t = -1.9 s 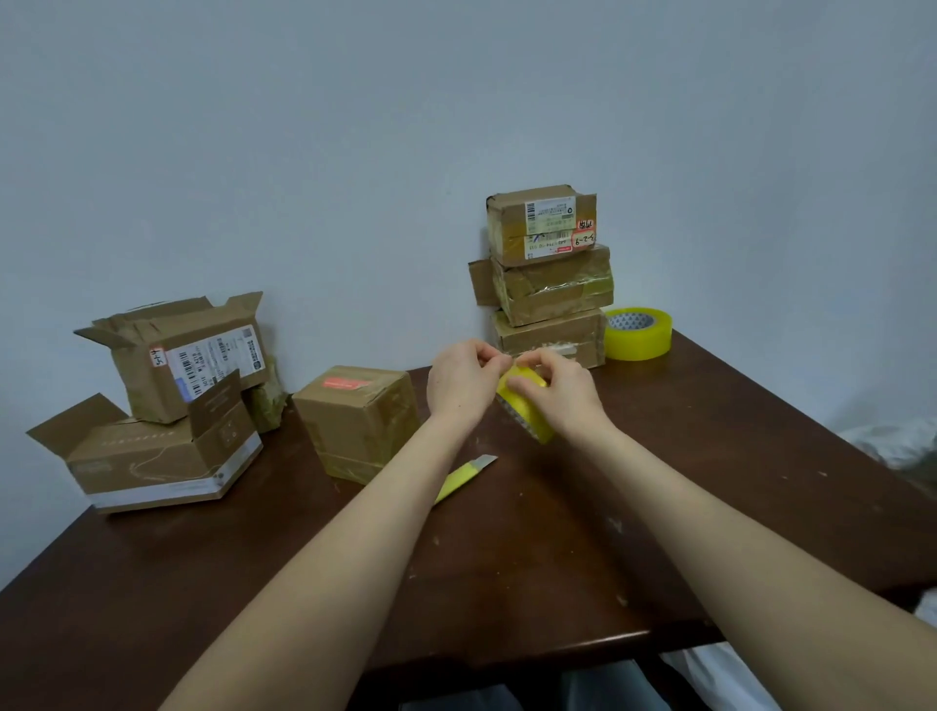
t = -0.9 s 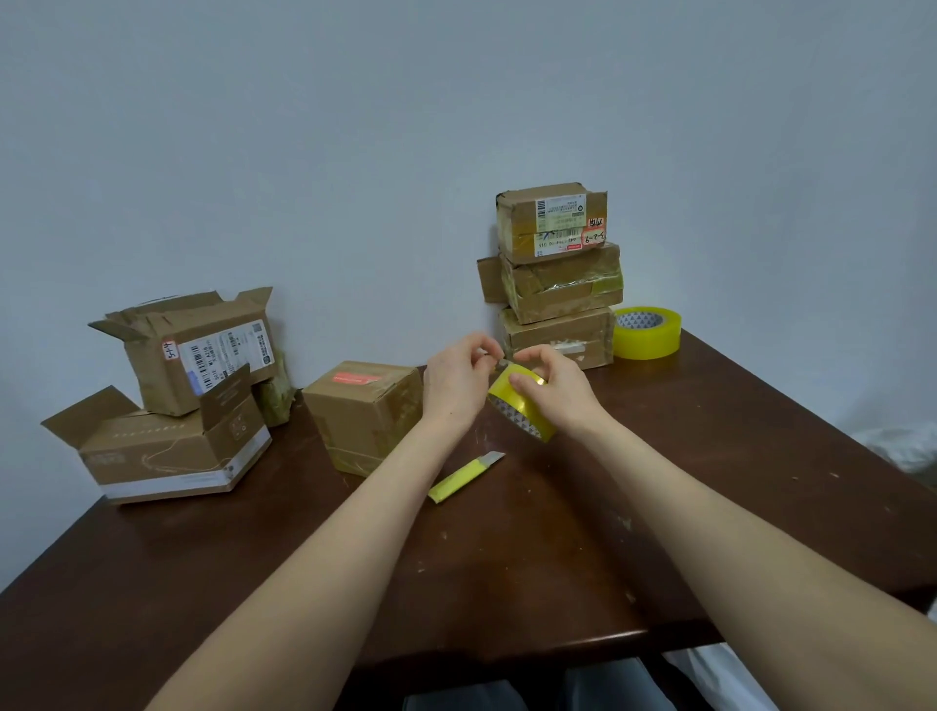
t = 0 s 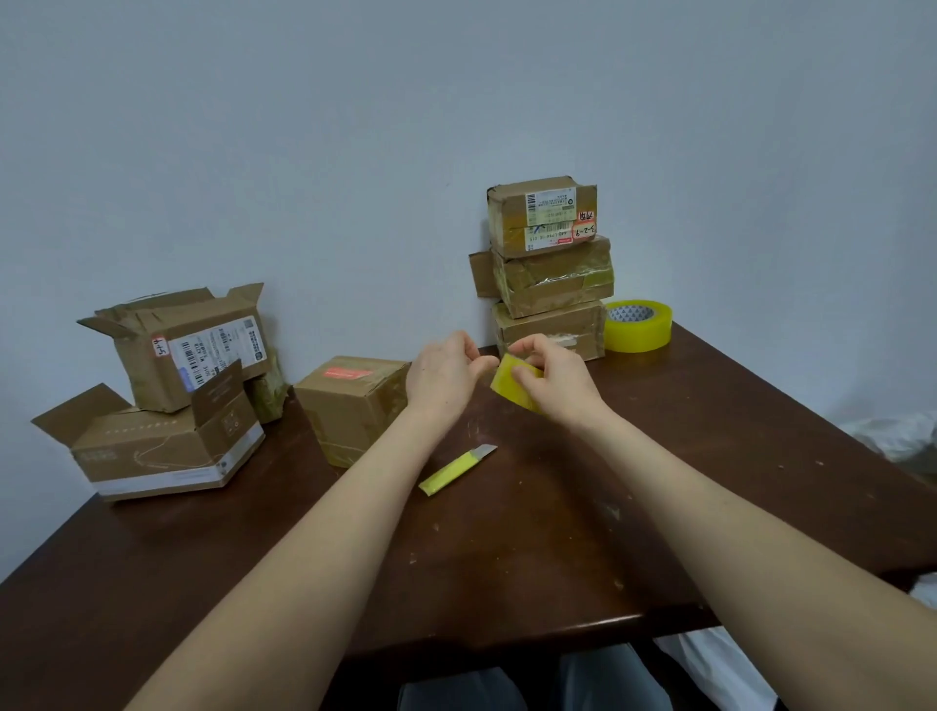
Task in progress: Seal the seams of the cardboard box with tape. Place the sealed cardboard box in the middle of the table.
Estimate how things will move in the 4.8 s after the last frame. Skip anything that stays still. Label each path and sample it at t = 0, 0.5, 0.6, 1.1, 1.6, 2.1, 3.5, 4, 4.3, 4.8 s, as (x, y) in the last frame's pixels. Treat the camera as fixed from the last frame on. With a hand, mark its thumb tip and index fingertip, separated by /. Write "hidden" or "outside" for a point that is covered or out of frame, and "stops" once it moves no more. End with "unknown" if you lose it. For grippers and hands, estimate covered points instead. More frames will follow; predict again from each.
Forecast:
thin yellow tape roll: (520, 383) (521, 380) (521, 380) (568, 409) (616, 418) (634, 412) stops
yellow utility knife: (457, 469) (457, 469) (457, 469) (457, 470) (572, 445) (580, 443) stops
small cardboard box with red sticker: (353, 409) (353, 409) (353, 409) (353, 409) (353, 409) (360, 420) (369, 424) (333, 355) (323, 343) (286, 336)
left hand: (491, 353)/(470, 360) (497, 358)/(494, 352) (500, 356)/(493, 350) (470, 459)/(451, 447) (588, 446)/(561, 441) (339, 333)/(348, 324) (343, 390)/(356, 416) (315, 381)/(304, 359) (319, 379)/(309, 361) (282, 331)/(273, 308)
right hand: (517, 364)/(513, 348) (513, 359)/(510, 345) (512, 359)/(509, 347) (557, 393)/(550, 382) (614, 394)/(601, 393) (378, 357)/(394, 330) (405, 377)/(423, 410) (384, 373)/(396, 355) (370, 366)/(380, 347) (350, 343)/(361, 333)

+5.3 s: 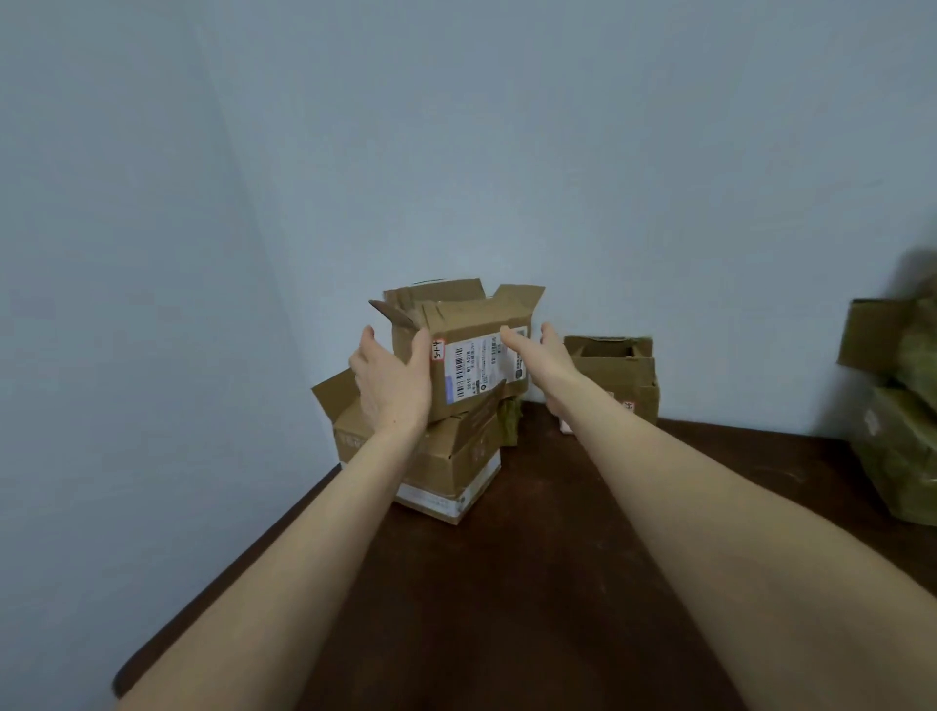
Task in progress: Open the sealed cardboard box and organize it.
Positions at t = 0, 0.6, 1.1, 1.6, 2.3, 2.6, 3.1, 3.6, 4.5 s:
open cardboard box with white and blue label: (464, 349) (621, 356) (606, 430) (595, 423) stops
cardboard box with white stripe: (432, 459) (432, 459) (432, 459) (432, 459) (401, 466) (512, 510) (803, 564) stops
left hand: (421, 325)/(365, 324) (565, 319)/(546, 324) (558, 415)/(534, 403) (526, 392)/(535, 370) (303, 436)/(260, 451) (394, 455)/(395, 484) (522, 481)/(536, 445) (434, 438)/(443, 419) (551, 497)/(569, 464)
right hand: (504, 326)/(542, 325) (694, 311)/(708, 328) (653, 445)/(679, 421) (588, 434)/(612, 434) (493, 434)/(485, 435) (641, 466)/(648, 454) (623, 446)/(596, 414) (477, 477)/(472, 442) (678, 524)/(668, 463)

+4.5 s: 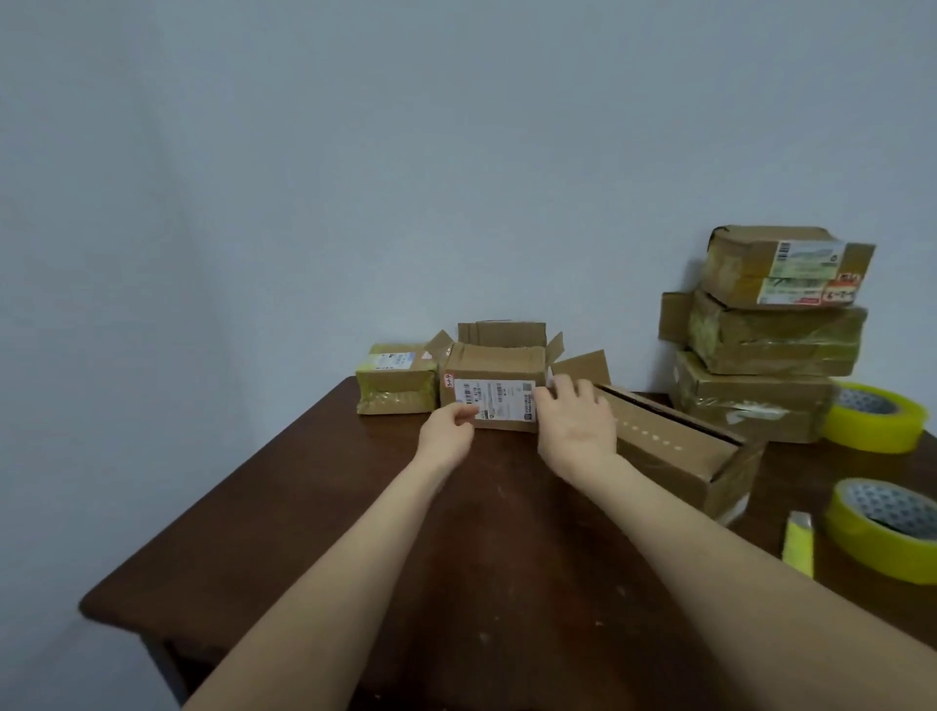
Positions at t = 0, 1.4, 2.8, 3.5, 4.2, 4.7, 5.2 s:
open cardboard box with white and blue label: (495, 381) (495, 381) (504, 383) (362, 397) (348, 371) stops
cardboard box with white stripe: (674, 452) (674, 452) (674, 452) (674, 452) (674, 452) (638, 469) (556, 448)
small cardboard box with yellow-green taped edges: (397, 378) (372, 360) (388, 336) stops
left hand: (462, 425)/(476, 404) (351, 392)/(354, 375) (472, 365)/(464, 350) (309, 383)/(310, 364) (488, 356)/(484, 338) (644, 481)/(650, 415) (555, 423)/(556, 390)
right hand: (545, 427)/(539, 391) (394, 388)/(407, 366) (508, 348)/(504, 337) (405, 372)/(408, 367) (523, 322)/(510, 302) (692, 400)/(712, 393) (607, 404)/(635, 392)

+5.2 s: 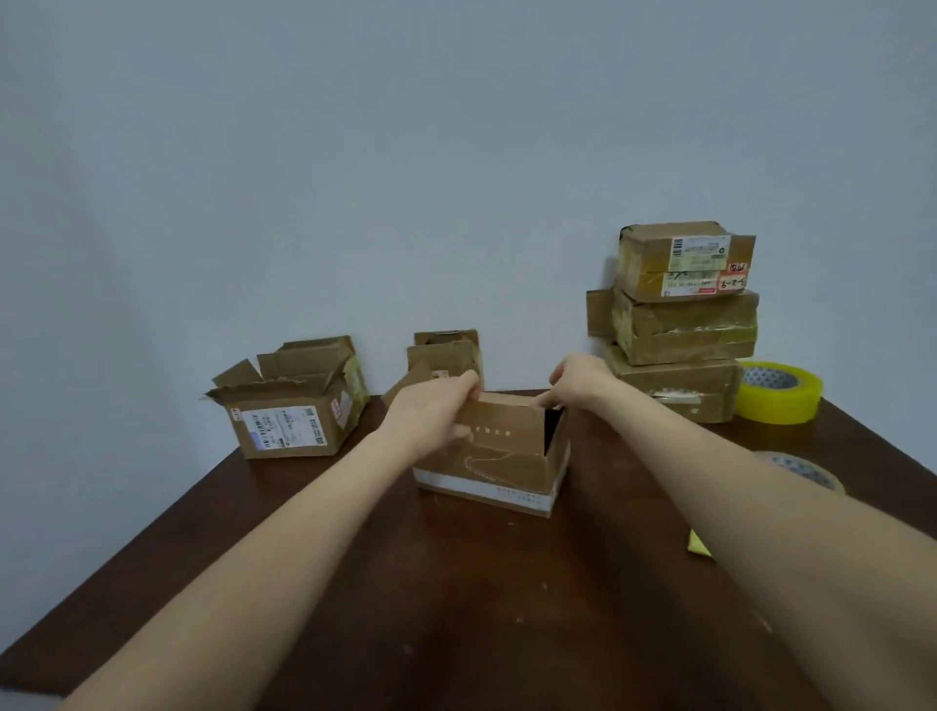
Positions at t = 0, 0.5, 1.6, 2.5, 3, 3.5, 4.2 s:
small cardboard box with red sticker: (445, 356) (445, 356) (445, 356) (444, 367) (439, 371) (413, 369) (405, 366)
cardboard box with white stripe: (490, 452) (433, 434) (302, 472) (250, 444) stops
left hand: (476, 429)/(472, 398) (394, 443)/(418, 435) (224, 451)/(228, 440) (417, 323)/(407, 322) (413, 343)/(412, 349) (389, 329)/(393, 325) (624, 255)/(608, 262)
right hand: (525, 406)/(554, 391) (469, 358)/(487, 365) (368, 432)/(368, 425) (460, 325)/(479, 325) (469, 343)/(465, 352) (448, 330)/(448, 346) (693, 255)/(696, 242)

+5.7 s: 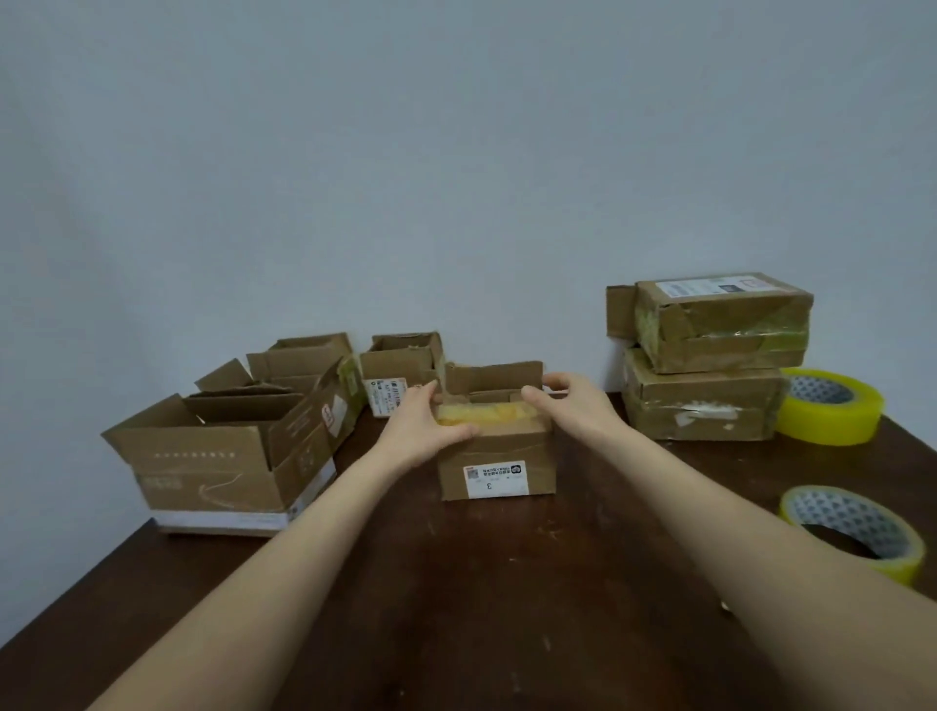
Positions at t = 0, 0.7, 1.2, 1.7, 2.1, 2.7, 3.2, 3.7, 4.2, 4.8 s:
cardboard box with amber tape and labels: (495, 437) (493, 436) (496, 431) (490, 430) (434, 423) (382, 384) stops
cardboard box with greenish tape and 010 label: (717, 321) (717, 321) (717, 321) (717, 321) (717, 321) (717, 321) (717, 321) (696, 327) (520, 379) (485, 455)
left hand: (484, 429)/(439, 382) (470, 412)/(466, 420) (451, 383)/(442, 407) (409, 420)/(426, 419) (401, 444)/(379, 429) (399, 427)/(378, 417) (623, 337)/(595, 320) (679, 294)/(660, 299) (481, 388)/(455, 373) (454, 447)/(427, 358)
right hand: (517, 393)/(537, 379) (511, 396)/(524, 402) (575, 394)/(567, 400) (589, 379)/(568, 405) (472, 432)/(490, 419) (438, 416)/(453, 392) (694, 334)/(710, 305) (767, 284)/(812, 290) (579, 419)/(600, 400) (522, 373)/(529, 366)

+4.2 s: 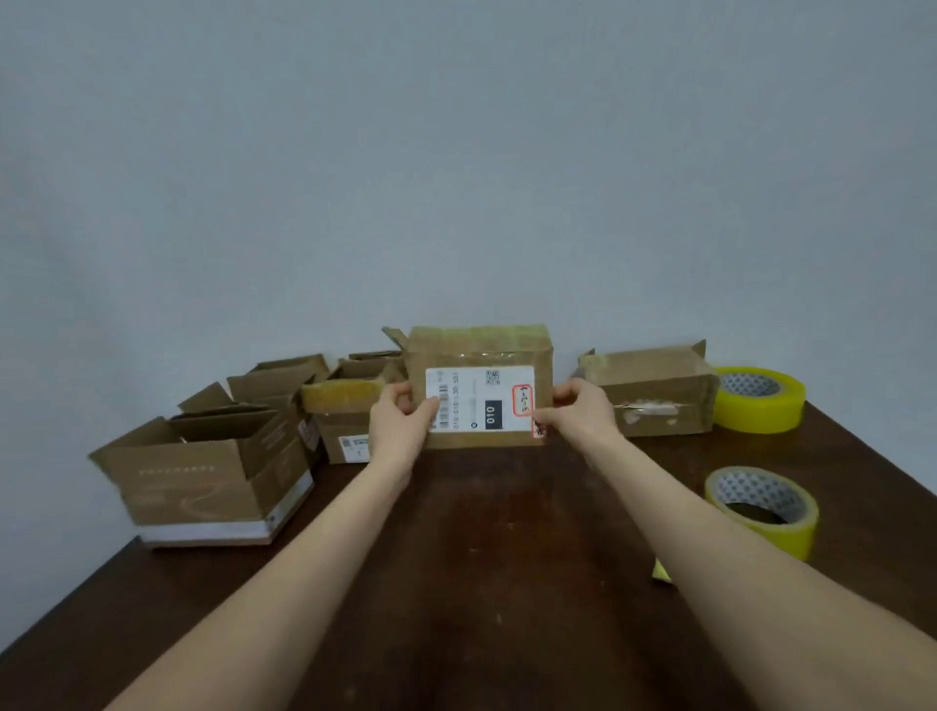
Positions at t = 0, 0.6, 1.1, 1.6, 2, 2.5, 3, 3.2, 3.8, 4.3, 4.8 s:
cardboard box with greenish tape and 010 label: (480, 388) (442, 462) (442, 469) (445, 461) (445, 458) (393, 467) (354, 451) stops
cardboard box with torn white label patch: (651, 390) (651, 390) (651, 390) (651, 390) (651, 390) (651, 390) (651, 390) (651, 390) (627, 392) (542, 415) (522, 446)
left hand: (436, 396)/(415, 385) (411, 450)/(387, 372) (386, 472)/(416, 442) (390, 444)/(396, 416) (414, 437)/(417, 410) (337, 447)/(352, 408) (359, 404)/(361, 363) (476, 374)/(479, 341) (589, 376)/(571, 373) (483, 405)/(464, 404) (516, 406)/(517, 360)
right hand: (526, 420)/(544, 402) (471, 380)/(481, 375) (432, 418)/(481, 395) (532, 414)/(524, 410) (525, 413)/(525, 408) (470, 431)/(462, 429) (442, 377)/(445, 400) (536, 376)/(544, 373) (653, 367)/(696, 367) (602, 436)/(620, 424) (587, 381)/(607, 397)

